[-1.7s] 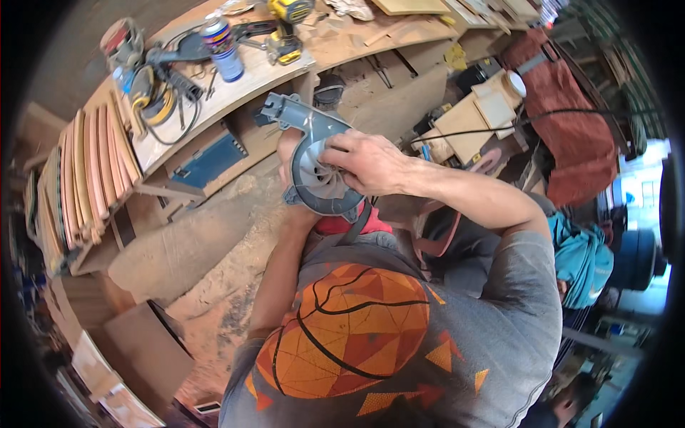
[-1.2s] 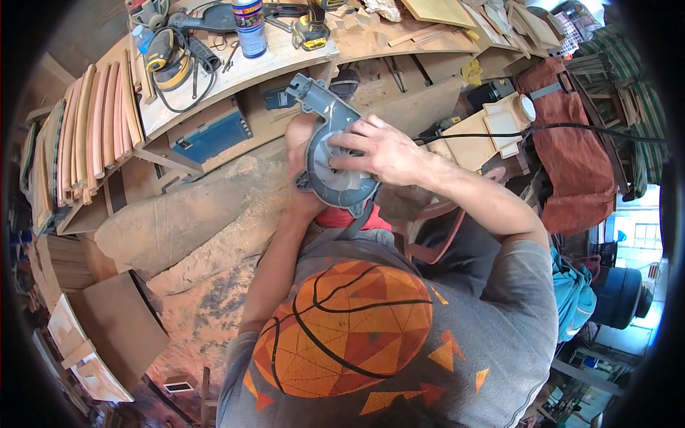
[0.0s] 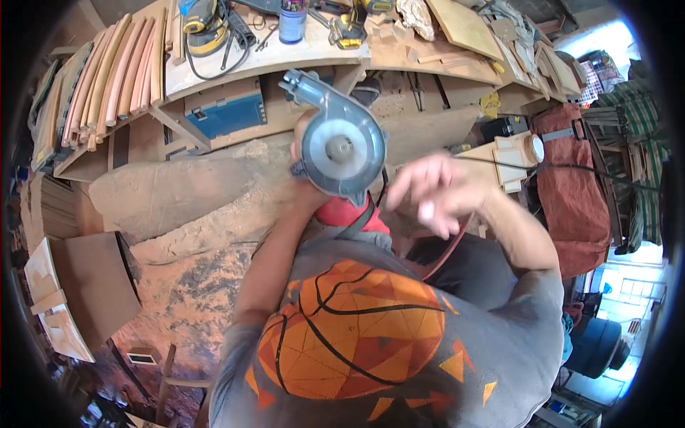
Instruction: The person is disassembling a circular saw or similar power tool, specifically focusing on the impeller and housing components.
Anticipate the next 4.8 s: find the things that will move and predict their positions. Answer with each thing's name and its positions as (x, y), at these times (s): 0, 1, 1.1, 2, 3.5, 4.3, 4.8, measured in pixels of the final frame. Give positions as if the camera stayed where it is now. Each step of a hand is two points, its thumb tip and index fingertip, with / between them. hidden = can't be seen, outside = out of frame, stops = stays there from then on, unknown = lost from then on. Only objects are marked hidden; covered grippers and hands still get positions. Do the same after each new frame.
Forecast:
grey-blue electric blower with exposed white impeller: (339, 144) (266, 119) (271, 118) (234, 112) (306, 124) (320, 167) (316, 171)
left hand: (349, 173)/(330, 138) (225, 154)/(268, 120) (233, 152)/(271, 121) (204, 148)/(235, 116) (323, 156)/(292, 125) (319, 201)/(308, 174) (316, 199)/(305, 167)
right hand: (421, 218)/(392, 206) (578, 209)/(547, 204) (398, 169)/(391, 167) (299, 123)/(286, 117) (372, 191)/(355, 150) (367, 128)/(346, 125) (354, 128)/(336, 126)

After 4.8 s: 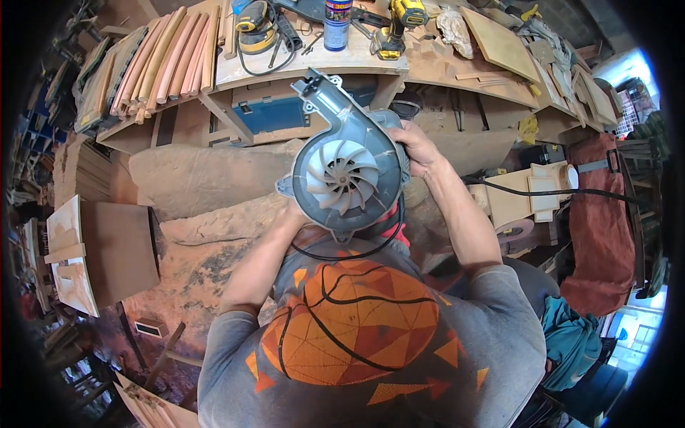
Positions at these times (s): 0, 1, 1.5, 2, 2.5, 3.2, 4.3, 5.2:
grey-blue electric blower with exposed white impeller: (346, 167) (334, 171) (348, 176) (323, 152) (344, 138) (362, 146) (383, 153) (371, 152)
left hand: (343, 194)/(337, 163) (339, 199)/(330, 164) (342, 217)/(329, 171) (335, 193)/(318, 160) (333, 171)/(314, 141) (361, 165)/(356, 144) (383, 170)/(378, 136) (368, 175)/(364, 152)
right hand: (384, 129)/(368, 126) (372, 136)/(364, 133) (382, 136)/(360, 125) (375, 127)/(359, 104) (386, 128)/(381, 112) (391, 163)/(375, 140) (408, 161)/(394, 133) (403, 168)/(396, 138)

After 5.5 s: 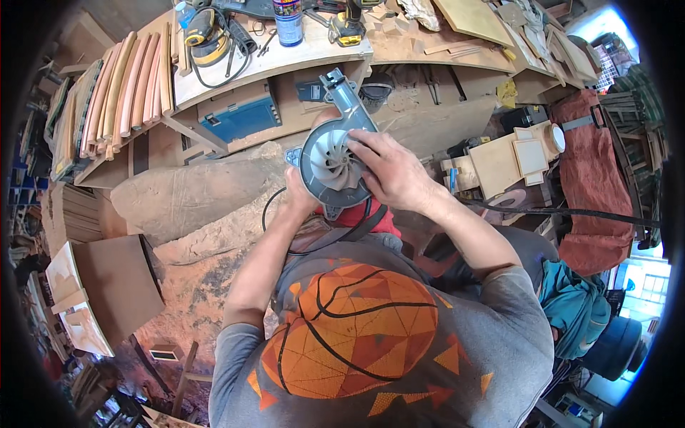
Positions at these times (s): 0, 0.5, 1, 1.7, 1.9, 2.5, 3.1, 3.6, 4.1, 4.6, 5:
grey-blue electric blower with exposed white impeller: (338, 155) (344, 153) (344, 160) (303, 127) (288, 126) (261, 131) (221, 141) (228, 132) (236, 124) (261, 126) (263, 144)
left hand: (341, 174)/(333, 158) (351, 179)/(340, 152) (343, 183)/(334, 159) (308, 154)/(275, 112) (304, 155)/(262, 111) unknown
right hand: (371, 174)/(353, 142) (336, 202)/(323, 176) (328, 224)/(312, 202) (309, 222)/(273, 181) (321, 250)/(278, 238) (369, 210)/(352, 197) (299, 206)/(259, 175) (294, 220)/(267, 196) (313, 179)/(278, 134) (331, 152)/(301, 120) (373, 219)/(337, 209)

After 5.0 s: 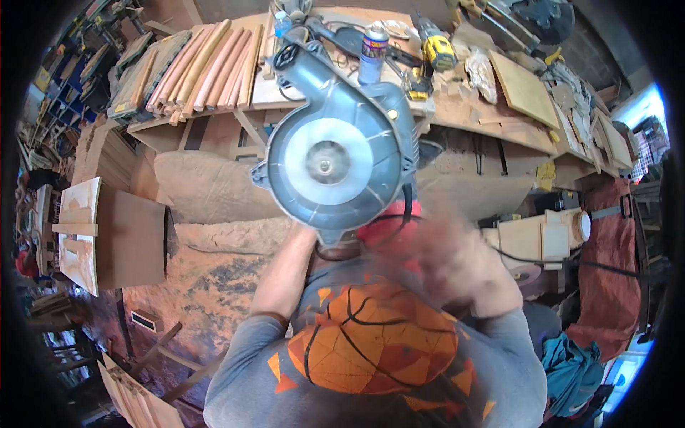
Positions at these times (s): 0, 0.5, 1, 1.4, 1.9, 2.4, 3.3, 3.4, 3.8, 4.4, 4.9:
grey-blue electric blower with exposed white impeller: (340, 160) (335, 177) (350, 191) (355, 184) (349, 186) (338, 171) (326, 137) (309, 144) (300, 141) (264, 135) (269, 140)
right hand: (409, 246)/(386, 227) (424, 152)/(413, 124) (421, 159)/(400, 152) (425, 148)/(397, 143) (417, 155)/(395, 148) (406, 131)/(380, 128) (432, 215)/(435, 204) (391, 181)/(392, 168) (375, 183)/(380, 176) (354, 180)/(381, 196) (311, 202)/(311, 189)

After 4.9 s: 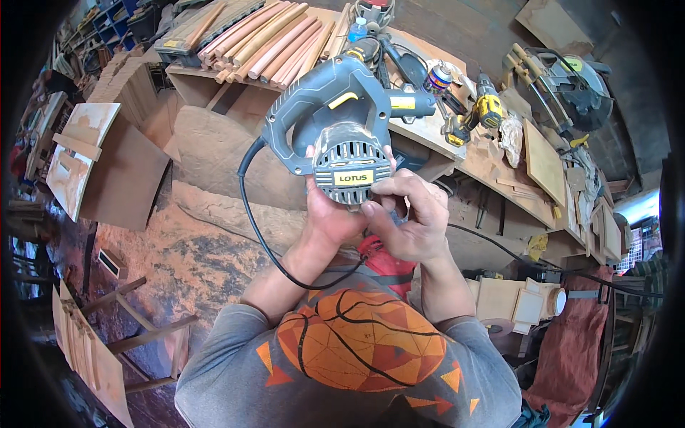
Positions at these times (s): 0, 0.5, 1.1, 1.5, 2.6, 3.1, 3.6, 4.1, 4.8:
grey-blue electric blower with exposed white impeller: (335, 133) (336, 140) (341, 145) (343, 151) (337, 172) (343, 166) (365, 168) (372, 179) (361, 181)
left hand: (306, 147)/(366, 134) (303, 155)/(371, 142) (314, 159)/(367, 148) (314, 163)/(367, 153) (318, 178)/(362, 167) (325, 164)/(363, 158) (357, 184)/(376, 172) (356, 205)/(349, 173) (329, 200)/(347, 162)
right hand: (370, 203)/(378, 191) (365, 209)/(373, 192) (396, 184)/(402, 170) (400, 187)/(404, 177) (389, 159)/(391, 183) (448, 161)/(437, 186) (446, 167)/(420, 168) (455, 162)/(417, 160) (405, 194)/(396, 161)

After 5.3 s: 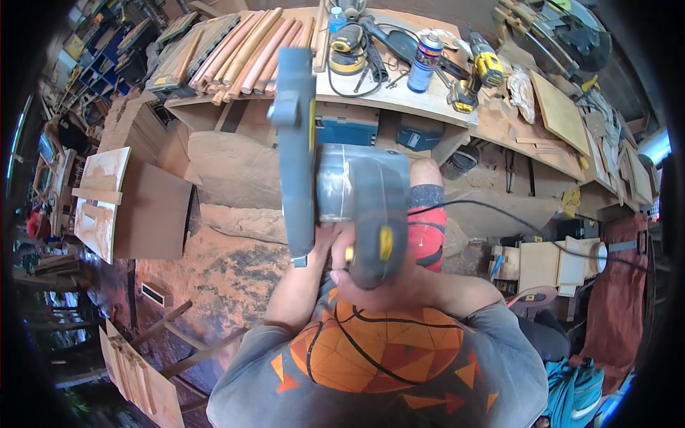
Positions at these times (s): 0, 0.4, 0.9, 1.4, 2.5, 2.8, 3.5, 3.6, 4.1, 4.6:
grey-blue electric blower with exposed white impeller: (340, 184) (325, 190) (313, 206) (320, 194) (323, 170) (360, 169) (369, 171) (374, 166) (403, 162) (418, 180)
left hand: (311, 176)/(329, 158) (314, 191)/(335, 172) (304, 193)/(328, 176) (300, 197)/(326, 181) (332, 198)/(358, 183) (335, 194)/(354, 169) (345, 194)/(347, 166) (347, 193)/(344, 165) (383, 199)/(365, 168) (401, 217)/(391, 186)
right hand: (334, 274)/(335, 248) (323, 271)/(317, 249) (316, 274)/(306, 266) (323, 272)/(314, 250) (326, 242)/(328, 210) (353, 237)/(361, 210) (385, 209)/(390, 178) (404, 195)/(403, 161) (476, 177)/(454, 157) (478, 197)/(459, 176)

